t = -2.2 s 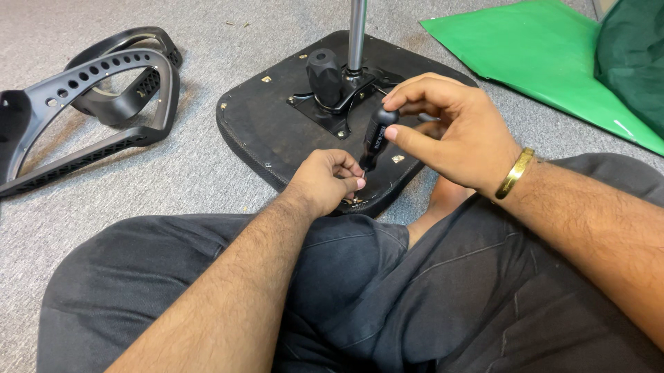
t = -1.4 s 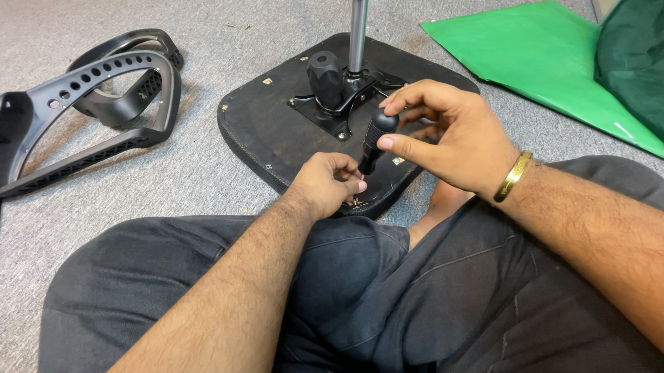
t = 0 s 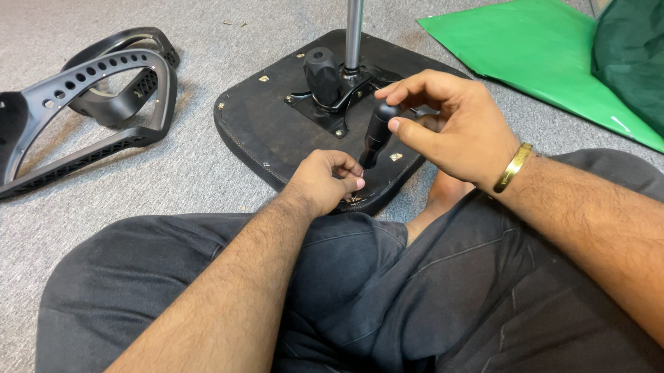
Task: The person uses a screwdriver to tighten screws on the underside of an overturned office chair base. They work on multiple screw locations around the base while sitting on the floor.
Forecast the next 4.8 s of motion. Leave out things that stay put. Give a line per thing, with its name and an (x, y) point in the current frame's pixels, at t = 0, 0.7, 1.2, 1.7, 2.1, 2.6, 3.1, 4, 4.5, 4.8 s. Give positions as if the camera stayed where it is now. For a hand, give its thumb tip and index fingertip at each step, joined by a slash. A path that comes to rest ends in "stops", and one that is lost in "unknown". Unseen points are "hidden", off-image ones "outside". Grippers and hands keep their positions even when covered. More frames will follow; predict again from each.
left hand: (362, 182)/(360, 178) (364, 183)/(360, 179) (361, 181)/(361, 177) (343, 173)/(359, 173) (353, 178)/(360, 173) (360, 178)/(361, 176) stops

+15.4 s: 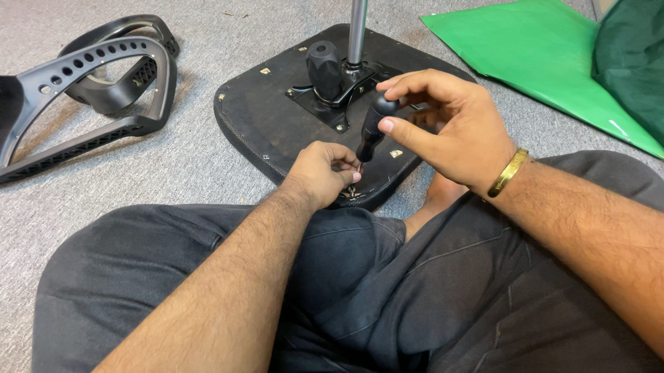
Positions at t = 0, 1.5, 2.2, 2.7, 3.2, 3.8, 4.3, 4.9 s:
right hand: (390, 130)/(391, 102) (396, 122)/(389, 94) (392, 130)/(391, 100) (395, 121)/(386, 91) (391, 130)/(388, 94) (393, 126)/(391, 97) (400, 118)/(395, 89) (397, 117)/(390, 87)

